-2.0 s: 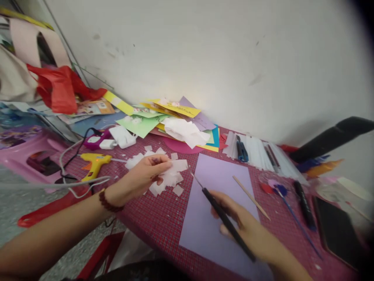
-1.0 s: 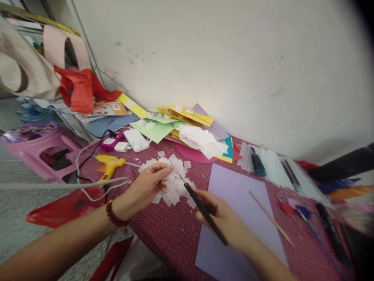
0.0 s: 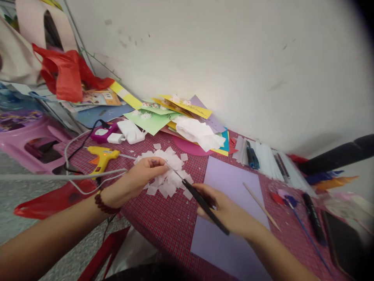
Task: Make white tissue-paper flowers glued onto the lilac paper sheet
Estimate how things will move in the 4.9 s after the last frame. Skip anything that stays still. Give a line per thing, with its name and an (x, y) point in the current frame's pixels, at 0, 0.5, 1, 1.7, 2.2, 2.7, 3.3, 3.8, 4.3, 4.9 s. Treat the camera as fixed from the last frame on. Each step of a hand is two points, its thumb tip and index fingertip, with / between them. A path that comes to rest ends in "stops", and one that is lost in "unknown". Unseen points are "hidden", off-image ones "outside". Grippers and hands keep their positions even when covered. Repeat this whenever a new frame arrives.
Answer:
black-handled scissors: (195, 194) (195, 192) (197, 196) (192, 192) (197, 191) (190, 192) (194, 191) (220, 203) outside outside
white tissue strip: (171, 163) (170, 163) (162, 161) (164, 165) (159, 161) hidden hidden hidden hidden hidden
left hand: (171, 169)/(167, 172) (171, 170)/(168, 174) (163, 165)/(158, 166) (166, 170)/(161, 168) (160, 167)/(157, 156) (164, 171)/(165, 155) (157, 162)/(162, 150) (165, 165)/(164, 163) outside (185, 274)/(184, 248)
right hand: (194, 213)/(185, 190) (192, 206)/(186, 192) (195, 214)/(187, 191) (188, 207)/(184, 194) (194, 213)/(187, 190) (187, 209)/(182, 193) (196, 205)/(192, 203) (219, 218)/(212, 199) outside outside

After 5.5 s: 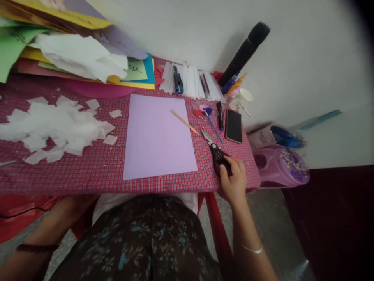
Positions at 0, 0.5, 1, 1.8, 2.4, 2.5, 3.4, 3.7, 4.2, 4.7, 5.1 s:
black-handled scissors: (217, 152) (219, 155) (211, 145) stops
right hand: (223, 165)/(223, 157) (221, 165)/(225, 159) (182, 127)/(180, 118) (153, 113)/(147, 116) (148, 118)/(140, 119) (147, 119)/(140, 120) (147, 124)/(139, 122) (145, 121)/(138, 111) (143, 120)/(136, 112) (150, 123)/(141, 115) (150, 122)/(141, 116)

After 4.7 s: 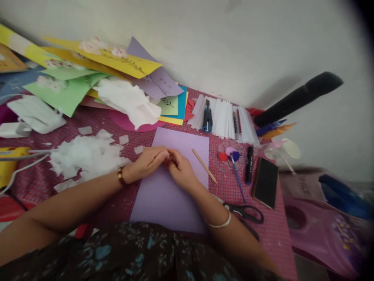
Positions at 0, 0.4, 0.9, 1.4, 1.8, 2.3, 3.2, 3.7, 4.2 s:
black-handled scissors: (235, 210) (235, 210) (235, 210) (235, 210) (235, 210) (240, 223) outside stops
left hand: (167, 152)/(165, 162) (168, 151)/(164, 162) (169, 148)/(166, 158) (172, 164)/(168, 166) (171, 165)/(168, 166) (168, 171)/(170, 169) (147, 220)/(153, 202) (146, 214)/(157, 198) (117, 162)/(124, 161)
right hand: (170, 163)/(163, 152) (170, 162)/(163, 155) (170, 161)/(164, 155) (192, 156)/(190, 152) (209, 185)/(211, 180) (228, 204)/(225, 195) (211, 207)/(206, 195) (180, 205)/(176, 194) (171, 184)/(164, 183)

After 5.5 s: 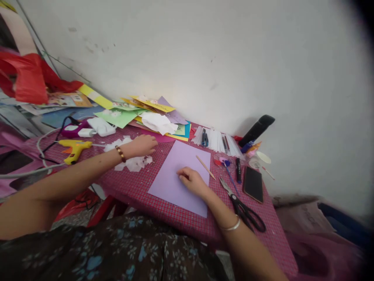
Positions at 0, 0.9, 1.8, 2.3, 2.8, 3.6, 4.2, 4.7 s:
pile of white tissue squares: (131, 156) (124, 151) (133, 153) (137, 152) (135, 150) (141, 151) (136, 148) (134, 149)
left hand: (154, 150)/(154, 150) (148, 174)/(155, 168) (121, 148)/(124, 143) (137, 144)/(137, 143) (116, 170)/(123, 155) (132, 154)/(135, 155) (148, 174)/(152, 173) (148, 155)/(150, 155)

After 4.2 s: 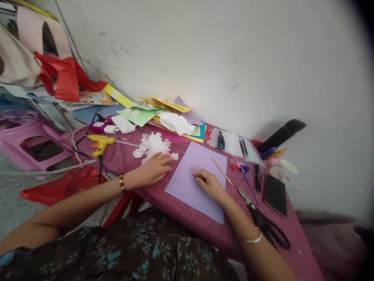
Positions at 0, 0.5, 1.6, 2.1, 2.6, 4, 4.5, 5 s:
yellow card with tissue flowers: (172, 104) (172, 104) (172, 91) (164, 75) (179, 94) hidden (190, 100) (184, 108)
crumpled white tissue sheet: (176, 123) (176, 123) (176, 123) (176, 123) (176, 123) hidden (174, 96) (173, 109)
lilac card with tissue flowers: (190, 115) (190, 115) (190, 115) (190, 115) (190, 115) hidden (197, 112) (192, 113)
left hand: (165, 173)/(169, 172) (166, 154)/(167, 154) (173, 110)/(174, 103) (159, 91)/(157, 89) (173, 98)/(173, 102) unknown

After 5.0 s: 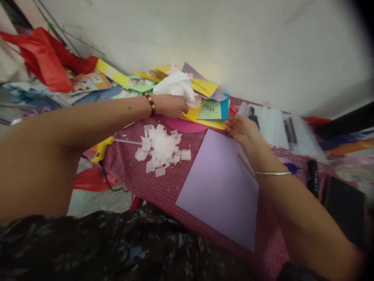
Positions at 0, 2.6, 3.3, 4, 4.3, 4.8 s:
lilac paper sheet: (223, 181) (222, 174) (219, 177) (228, 204) (224, 203) (217, 194)
wooden stick: (246, 165) (255, 172) (265, 169) (259, 168) (256, 169) (285, 176)
crumpled white tissue sheet: (177, 87) (182, 104) stops
left hand: (182, 115)/(184, 116) (225, 196)/(232, 185) (224, 142)/(221, 139) (220, 280)/(242, 278) (213, 257)/(230, 262) (228, 224)/(239, 211)
right hand: (233, 119)/(234, 117) (263, 189)/(258, 174) (271, 182)/(264, 176) (267, 183)/(264, 180) (263, 185)/(261, 181) (293, 192)/(289, 191)

